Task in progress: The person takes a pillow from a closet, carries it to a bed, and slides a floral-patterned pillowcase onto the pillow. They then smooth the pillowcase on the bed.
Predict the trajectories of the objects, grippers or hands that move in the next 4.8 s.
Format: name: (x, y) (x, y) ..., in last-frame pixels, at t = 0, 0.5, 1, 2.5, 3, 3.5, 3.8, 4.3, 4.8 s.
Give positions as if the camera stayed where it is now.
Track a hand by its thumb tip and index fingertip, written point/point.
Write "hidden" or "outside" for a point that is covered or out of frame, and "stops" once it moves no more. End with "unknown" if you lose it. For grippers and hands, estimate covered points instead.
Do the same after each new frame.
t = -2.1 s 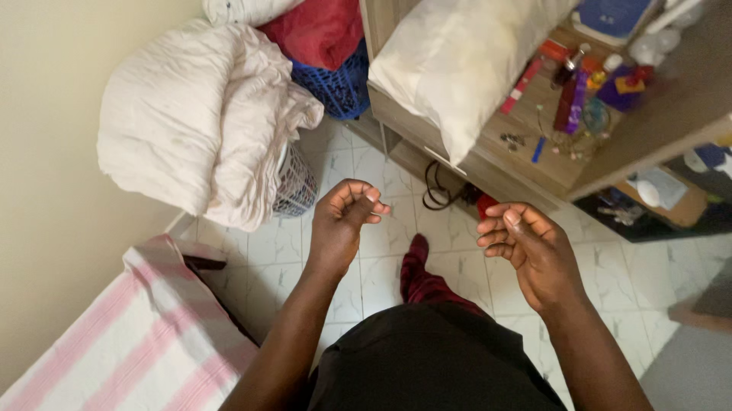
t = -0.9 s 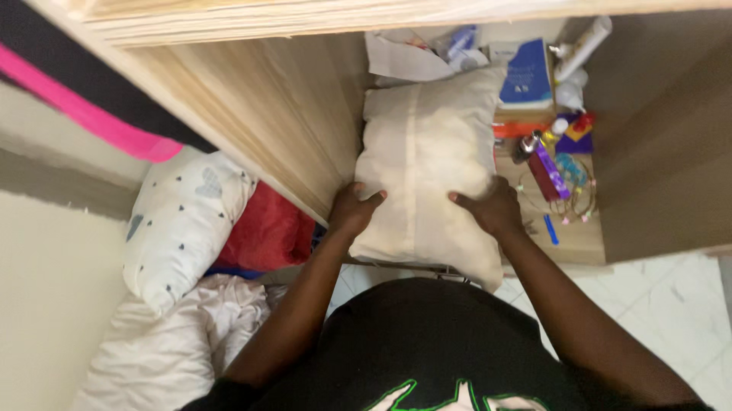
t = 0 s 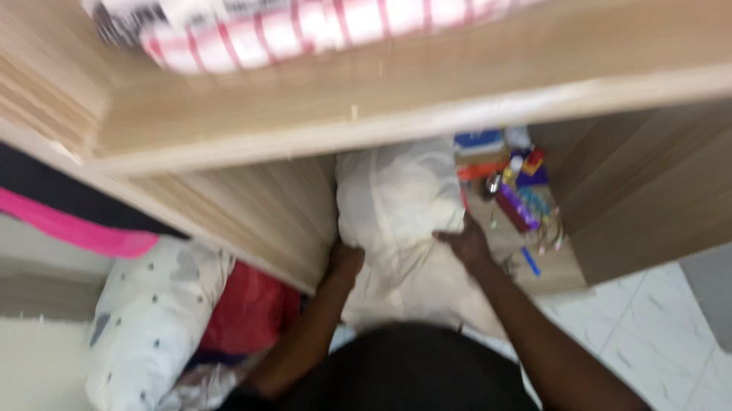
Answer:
plain cream-white pillow: (406, 228) (411, 233) (449, 257) outside outside outside outside hidden hidden
left hand: (366, 244)/(348, 239) (362, 251)/(357, 240) (392, 301)/(383, 278) outside outside unknown
right hand: (433, 234)/(449, 207) (443, 230)/(451, 207) (500, 303)/(516, 272) outside unknown

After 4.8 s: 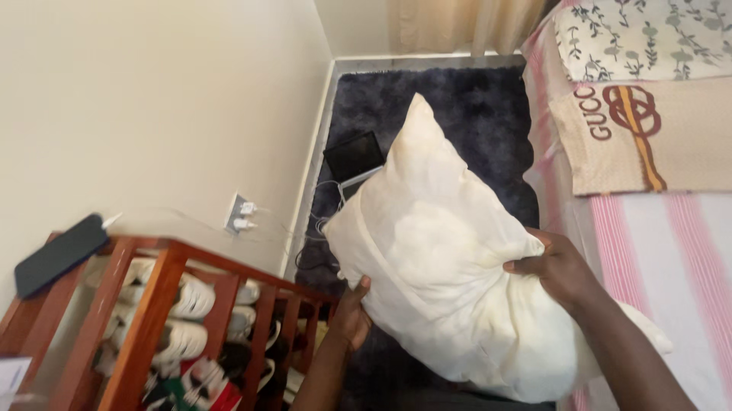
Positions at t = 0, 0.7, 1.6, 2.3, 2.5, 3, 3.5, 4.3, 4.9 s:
plain cream-white pillow: (452, 263) (500, 138) (531, 13) outside outside outside outside outside outside
left hand: (365, 279)/(371, 270) (432, 165)/(443, 168) (467, 19)/(484, 36) outside outside outside outside outside outside
right hand: (508, 268)/(496, 239) (569, 113)/(567, 92) outside outside outside outside outside outside outside

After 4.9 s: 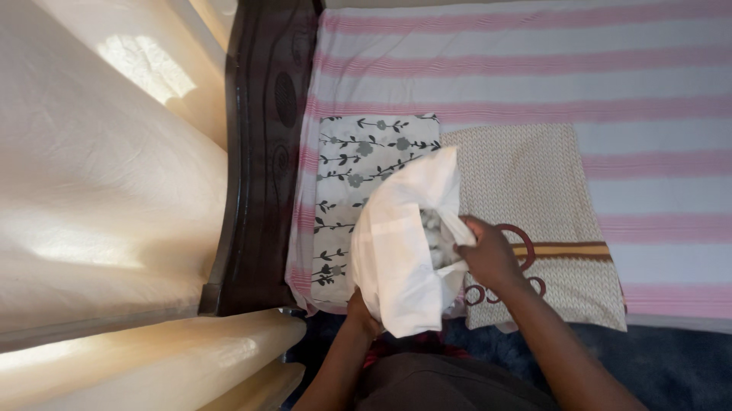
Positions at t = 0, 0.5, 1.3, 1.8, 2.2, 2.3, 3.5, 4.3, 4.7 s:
plain cream-white pillow: (406, 245) (384, 263) (391, 272) (387, 271) (388, 272) (389, 272) (405, 269) (411, 267) (409, 275)
left hand: (360, 281)/(385, 275) (386, 260)/(355, 257) (358, 248)/(362, 242) (357, 244)/(356, 247) (360, 241)/(358, 245) (365, 239)/(361, 244) (403, 227)/(397, 226) (402, 220)/(396, 219) (407, 232)/(400, 231)
right hand: (456, 245)/(457, 219) (420, 254)/(422, 254) (422, 254)/(423, 253) (413, 252)/(417, 244) (413, 251)/(418, 239) (413, 250)/(413, 237) (418, 284)/(397, 250) (417, 300)/(410, 288) (413, 283)/(401, 262)

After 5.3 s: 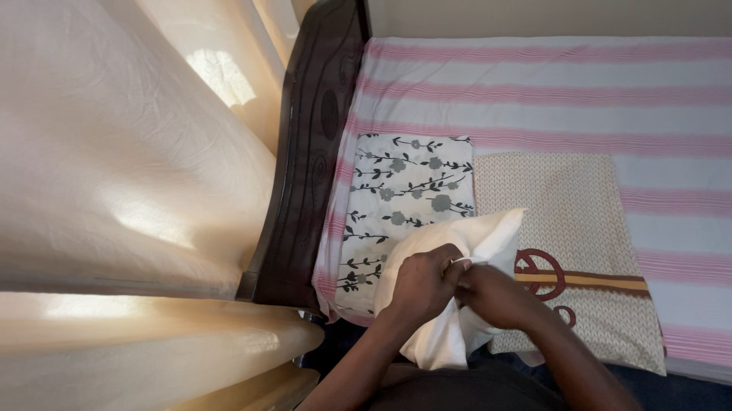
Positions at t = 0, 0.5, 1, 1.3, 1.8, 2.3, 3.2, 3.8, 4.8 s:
plain cream-white pillow: (444, 280) (441, 275) (436, 275) (430, 267) (425, 277) (431, 282) (426, 285) (421, 291) (420, 294)
left hand: (467, 261)/(458, 267) (464, 262)/(456, 262) (455, 284)/(457, 272) (433, 308)/(427, 276) (401, 292)/(408, 277) (414, 294)/(424, 277) (434, 302)/(428, 281) (415, 305)/(426, 286) (413, 315)/(396, 295)
right hand: (461, 290)/(457, 287) (463, 268)/(466, 277) (460, 253)/(454, 263) (454, 246)/(447, 256) (440, 258)/(435, 262) (430, 313)/(417, 265) (443, 286)/(441, 274) (436, 333)/(413, 251) (406, 321)/(403, 306)

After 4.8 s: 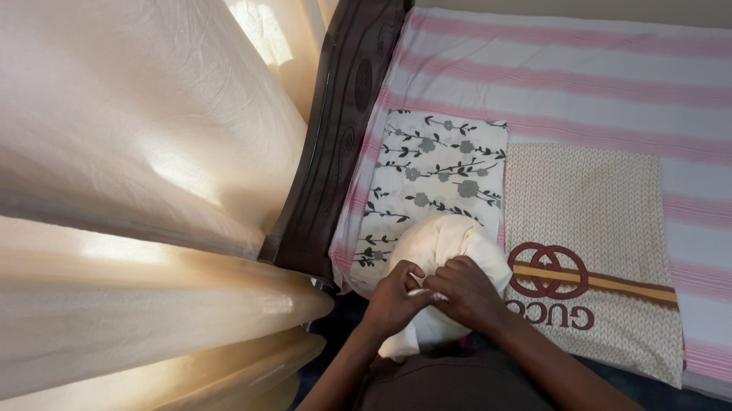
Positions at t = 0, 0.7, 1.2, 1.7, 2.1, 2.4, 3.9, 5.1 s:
plain cream-white pillow: (444, 276) (440, 273) (440, 272) (442, 275) (452, 269) (463, 267) (466, 290) (452, 293)
left hand: (435, 296)/(418, 274) (416, 294)/(413, 286) (423, 281)/(410, 294) (397, 270)/(405, 273) (367, 263)/(373, 265) (366, 260)/(374, 266) (375, 279)/(379, 280) (365, 283)/(367, 283)
right hand: (426, 301)/(424, 286) (416, 275)/(414, 269) (402, 315)/(412, 266) (413, 290)/(419, 279) (446, 267)/(452, 267) (479, 246)/(484, 247) (480, 296)/(490, 293) (459, 293)/(472, 290)

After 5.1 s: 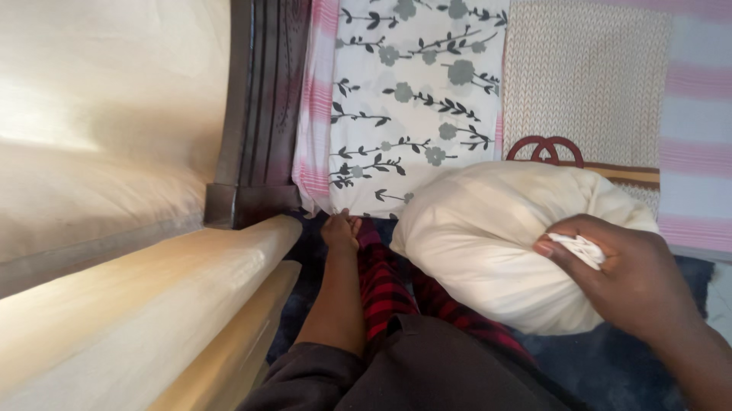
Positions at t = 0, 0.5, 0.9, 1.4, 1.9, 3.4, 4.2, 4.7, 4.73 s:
plain cream-white pillow: (520, 245) (580, 292) (485, 310) (455, 292) (448, 285) (443, 261) (439, 249) (422, 230) (423, 230)
white floral pillowcase: (414, 103) (440, 88) (469, 89) (470, 88) (455, 81) (428, 99) (456, 47) outside outside
left hand: (344, 208)/(345, 208) (355, 183)/(354, 177) (383, 177)/(374, 172) (358, 193)/(362, 183) (361, 214)/(358, 203) (399, 211)/(398, 203) (414, 191)/(419, 188) (429, 147)/(433, 139) (428, 148)/(432, 138)
right hand: (538, 248)/(549, 239) (570, 291)/(545, 260) (462, 301)/(447, 300) (432, 266)/(422, 274) (420, 276)/(416, 282) (413, 259)/(414, 264) (411, 223)/(410, 214) (411, 166)/(413, 178) (411, 166)/(413, 176)

